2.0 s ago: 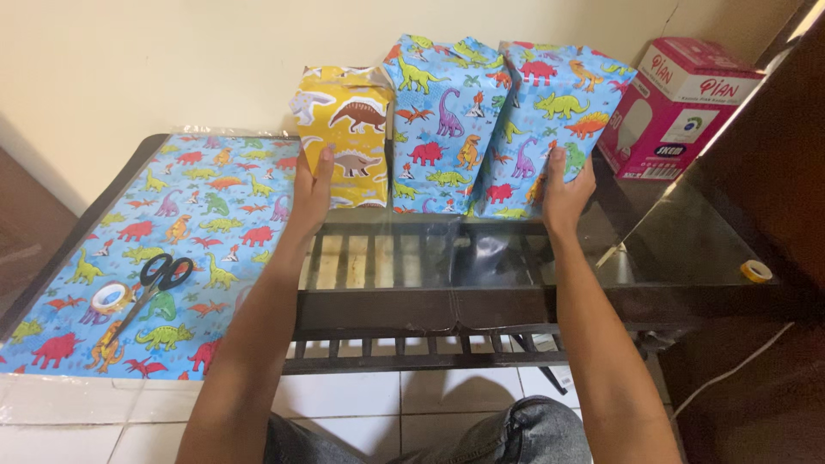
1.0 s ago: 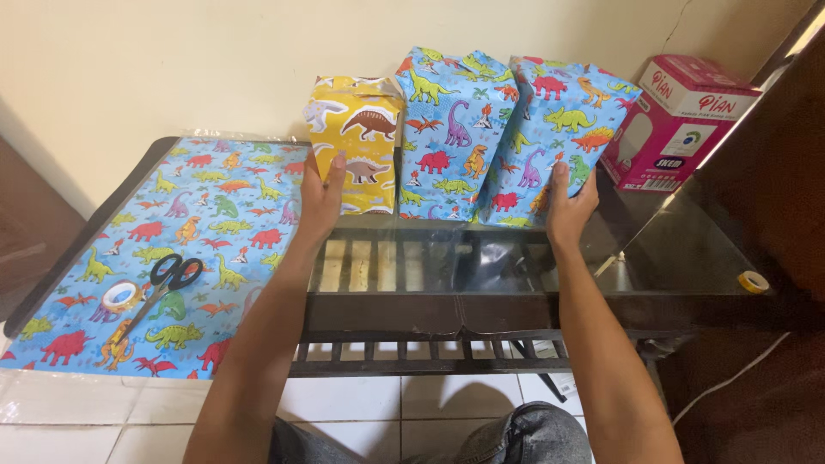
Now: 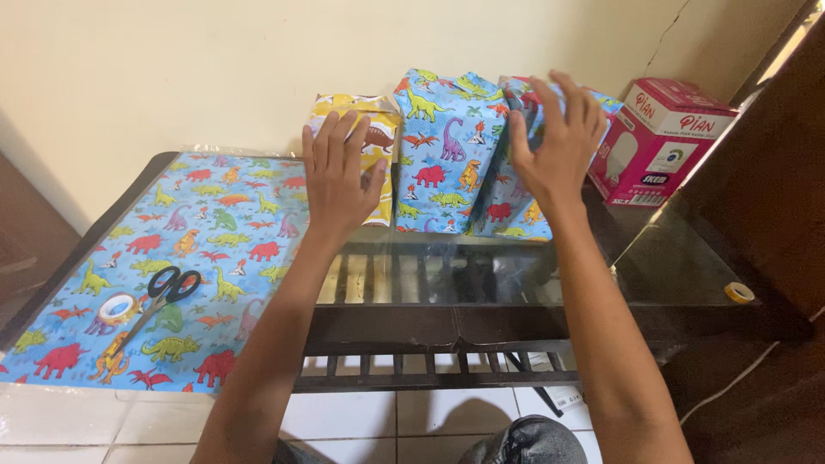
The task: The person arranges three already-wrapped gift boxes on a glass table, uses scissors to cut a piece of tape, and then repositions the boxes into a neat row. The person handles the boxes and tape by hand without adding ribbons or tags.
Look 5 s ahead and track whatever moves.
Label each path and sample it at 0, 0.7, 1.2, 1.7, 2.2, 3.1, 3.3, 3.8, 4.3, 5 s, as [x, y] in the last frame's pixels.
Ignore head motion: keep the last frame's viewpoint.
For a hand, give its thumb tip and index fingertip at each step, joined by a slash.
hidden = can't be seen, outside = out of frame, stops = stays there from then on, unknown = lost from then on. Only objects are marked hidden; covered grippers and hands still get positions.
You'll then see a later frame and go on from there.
left hand: [381, 161]/[362, 120] [425, 91]/[412, 62] [431, 99]/[408, 79] [330, 108]/[305, 80] [313, 171]/[321, 164] [489, 243]/[479, 216] [492, 242]/[474, 212] [491, 257]/[470, 219] [445, 237]/[441, 215] [368, 233]/[366, 235]
right hand: [514, 116]/[533, 85] [483, 85]/[487, 73] [475, 85]/[488, 98] [603, 137]/[646, 114] [557, 194]/[555, 191] [560, 195]/[557, 192] [555, 197]/[555, 192] [552, 197]/[549, 198] [556, 198]/[574, 183] [429, 267]/[437, 251]

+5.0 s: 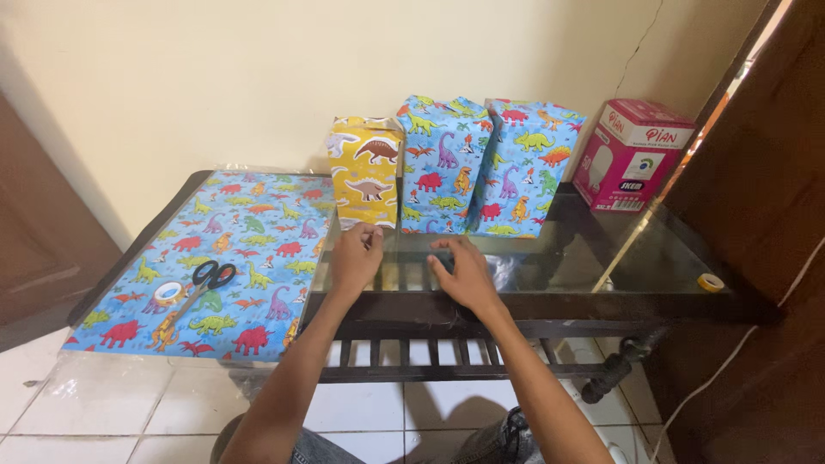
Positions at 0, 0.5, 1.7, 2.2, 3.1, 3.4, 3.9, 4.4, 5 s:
left hand: [379, 231]/[377, 234] [387, 233]/[386, 233] [481, 243]/[473, 216] [482, 246]/[469, 217] [489, 250]/[464, 220] [488, 242]/[465, 215] [488, 246]/[466, 221] [433, 218]/[431, 207] [321, 197]/[329, 200]
right hand: [431, 260]/[438, 247] [426, 268]/[431, 252] [533, 230]/[559, 203] [526, 238]/[540, 214] [553, 196]/[538, 191] [552, 196]/[538, 191] [548, 196]/[542, 192] [500, 207]/[506, 190] [371, 233]/[397, 199]

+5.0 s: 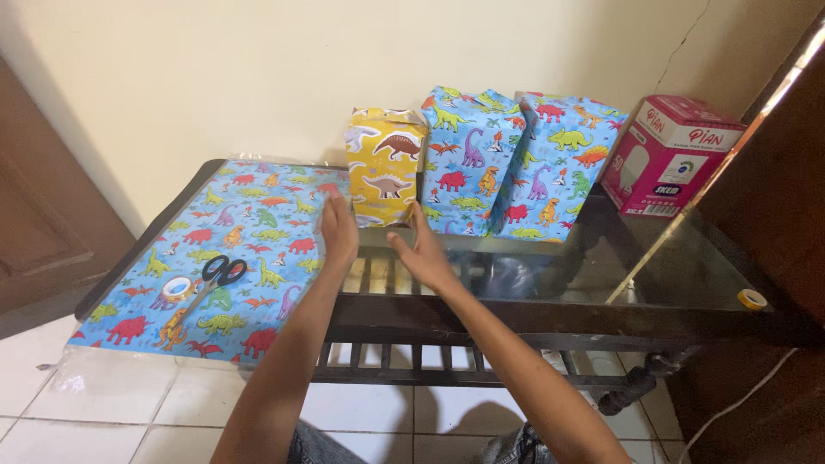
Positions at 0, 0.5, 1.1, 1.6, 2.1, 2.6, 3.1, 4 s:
left hand: [337, 195]/[345, 198] [352, 199]/[359, 206] [356, 201]/[360, 198] [371, 206]/[341, 186] [375, 204]/[352, 181] [425, 217]/[416, 202] [428, 220]/[420, 202] [506, 251]/[488, 221]
right hand: [389, 235]/[417, 199] [386, 239]/[423, 207] [386, 246]/[421, 213] [425, 243]/[446, 211] [510, 236]/[522, 216] [557, 231]/[597, 214] [543, 231]/[568, 213] [546, 240]/[566, 215]

